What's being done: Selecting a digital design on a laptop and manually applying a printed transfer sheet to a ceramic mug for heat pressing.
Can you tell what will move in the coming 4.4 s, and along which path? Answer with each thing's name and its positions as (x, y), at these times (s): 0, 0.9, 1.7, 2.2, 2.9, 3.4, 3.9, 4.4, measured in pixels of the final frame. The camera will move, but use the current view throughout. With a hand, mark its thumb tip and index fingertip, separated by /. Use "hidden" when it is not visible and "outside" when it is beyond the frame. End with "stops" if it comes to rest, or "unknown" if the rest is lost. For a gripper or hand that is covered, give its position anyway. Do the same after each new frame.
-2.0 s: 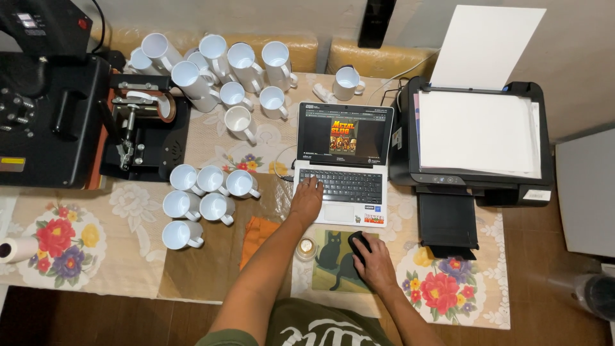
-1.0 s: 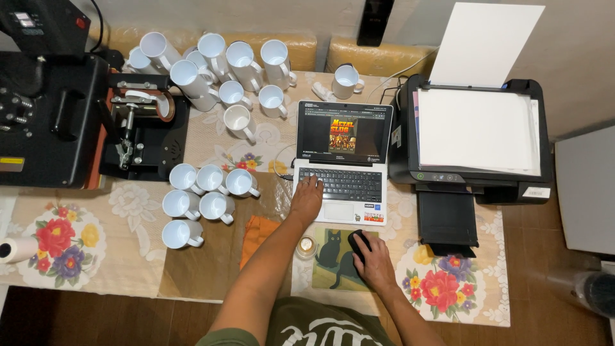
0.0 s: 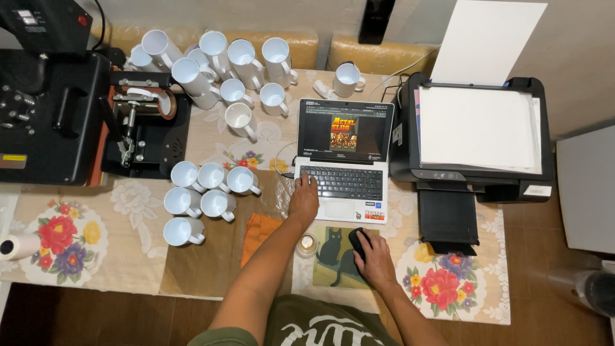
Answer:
left hand: (308, 199)/(312, 177) (308, 198)/(318, 177) (309, 199)/(317, 177) (309, 199)/(318, 178) (310, 200)/(322, 180) (312, 198)/(323, 181) (312, 198)/(323, 181) (323, 200)/(323, 185)
right hand: (354, 250)/(358, 230) (355, 251)/(357, 231) (355, 250)/(357, 231) (355, 250)/(360, 233) (354, 250)/(358, 231) (354, 251)/(351, 235) (355, 251)/(352, 235) (343, 233)/(350, 213)

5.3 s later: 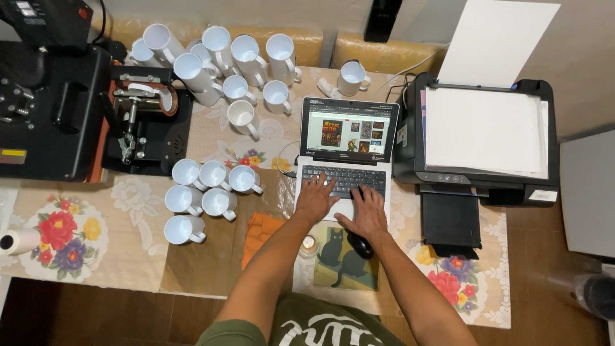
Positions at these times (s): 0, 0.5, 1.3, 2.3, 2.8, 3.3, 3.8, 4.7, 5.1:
orange cloth: (259, 235) (259, 235) (284, 210) (135, 113) (145, 128) (164, 125) (146, 152) (212, 200) (234, 264)
white ceramic mug: (153, 97) (153, 97) (153, 97) hidden hidden (230, 116) (221, 142) (278, 188) (259, 259)
black-handled mug press lever: (111, 116) (111, 116) (113, 135) (183, 209) (182, 208) (181, 205) (164, 206) stops
left hand: (340, 196)/(333, 181) (323, 201)/(321, 190) (102, 139)/(78, 127) (176, 219)/(177, 229) (179, 220)/(178, 229) (189, 218)/(188, 217) (193, 139)/(199, 116) (219, 135)/(217, 109) (225, 185)/(225, 168)
right hand: (335, 213)/(351, 190) (333, 218)/(346, 198) (276, 215)/(305, 202) (175, 121)/(180, 102) (180, 122)/(172, 103) (211, 122)/(214, 107) (228, 149)/(229, 132) (295, 205)/(306, 191) (281, 264)/(286, 249)

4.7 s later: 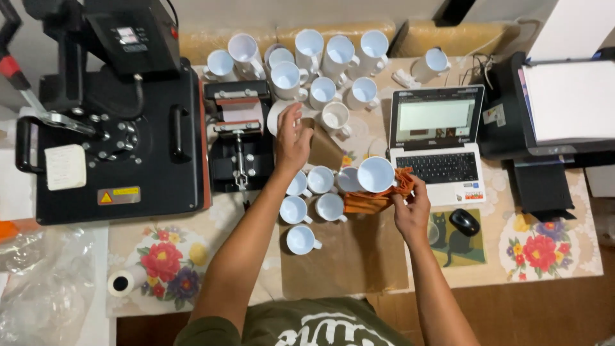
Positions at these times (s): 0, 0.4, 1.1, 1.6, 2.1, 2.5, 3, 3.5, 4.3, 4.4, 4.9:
orange cloth: (382, 195) (371, 257) (354, 250) (376, 198) (383, 204) stops
white ceramic mug: (376, 176) (354, 249) (333, 235) stops
brown protective sheet: (324, 148) (324, 148) (324, 148) (320, 146) (317, 134) (327, 130) (350, 136) (344, 135) (326, 139) (324, 155) (330, 150)
white paper sheet: (279, 117) (285, 120) (285, 120) (285, 120) (285, 120) (285, 120) (299, 129) (325, 106) (300, 134) (302, 108) (306, 109)
left hand: (309, 131)/(301, 105) (314, 182)/(310, 165) (298, 164)/(295, 151) (304, 143)/(305, 130) (313, 142)/(316, 137) (309, 138)/(314, 129) (283, 121)/(274, 111) (309, 115)/(309, 119) (297, 134)/(301, 132) (297, 135)/(301, 134) (327, 144)/(318, 133)
right hand: (393, 190)/(403, 175) (371, 251)/(374, 235) (355, 239)/(361, 225) (385, 194)/(384, 183) (310, 122)/(324, 117) (338, 133)/(330, 123) (354, 158)/(357, 144) (354, 146)/(359, 127) (332, 150)/(341, 138) (331, 154)/(342, 143) (336, 149)/(352, 143)

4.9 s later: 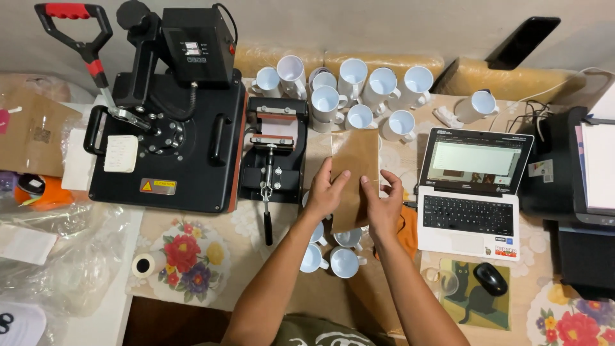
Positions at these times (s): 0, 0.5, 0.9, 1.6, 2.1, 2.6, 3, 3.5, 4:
white ceramic mug: (325, 102) (325, 102) (326, 104) (327, 175) (355, 187) (358, 198) (346, 200) (340, 203) (334, 202)
brown protective sheet: (355, 178) (315, 188) (303, 197) (312, 185) (331, 210) (368, 206) (352, 205) (349, 210) (347, 211)
white paper sheet: (338, 136) (332, 172) (320, 173) (326, 186) (332, 199) (349, 203) (335, 200) (331, 206) (327, 207)
left hand: (352, 172)/(346, 160) (311, 188)/(294, 173) (297, 199)/(284, 182) (311, 161)/(318, 152) (323, 198)/(342, 168) (355, 209)/(345, 171) (354, 207)/(343, 183) (354, 212)/(338, 188) (350, 219)/(334, 185)
right hand: (361, 179)/(379, 174) (348, 162)/(356, 155) (342, 114)/(346, 96) (354, 169)/(357, 167) (377, 189)/(381, 186) (380, 191)/(383, 192) (362, 200)/(370, 202) (350, 218)/(362, 210) (348, 218)/(364, 213)

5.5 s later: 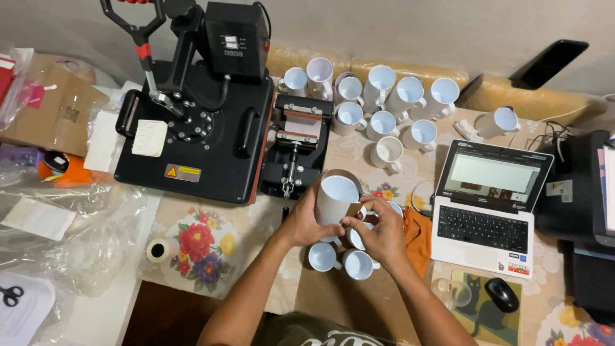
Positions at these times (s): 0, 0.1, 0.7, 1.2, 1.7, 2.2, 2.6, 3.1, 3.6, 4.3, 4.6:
white ceramic mug: (337, 197) (338, 193) (349, 200) (350, 160) (340, 144) (327, 134) (321, 134) (313, 130) (303, 127) (299, 125) (297, 120)
brown protective sheet: (354, 200) (355, 198) (363, 209) (359, 167) (340, 137) (332, 136) (328, 139) hidden hidden hidden hidden
white paper sheet: (331, 208) (331, 205) (342, 210) (347, 169) (340, 152) (321, 133) (313, 133) (302, 130) (293, 127) hidden hidden
black-handled mug press lever: (285, 215) (285, 215) (285, 215) (285, 215) (285, 215) (285, 224) (286, 225) (286, 225) (287, 225) (284, 229) (275, 190)
left hand: (345, 226)/(321, 172) (332, 220)/(310, 158) (269, 84)/(243, 56) (268, 157)/(257, 143) (288, 248)/(282, 237) (296, 233)/(285, 223) (296, 232)/(285, 225) (296, 234)/(285, 228) (297, 236)/(287, 232) (294, 246)/(282, 238) (287, 199)/(279, 188)
right hand: (345, 218)/(362, 216) (343, 214)/(361, 214) (351, 221)/(366, 222) (356, 175)/(368, 169) (344, 147)/(353, 141) (334, 150)/(344, 136) (330, 153)/(339, 138) (329, 143)/(330, 131) (316, 133)/(316, 125) (296, 132)/(300, 122) (326, 135)/(329, 122)

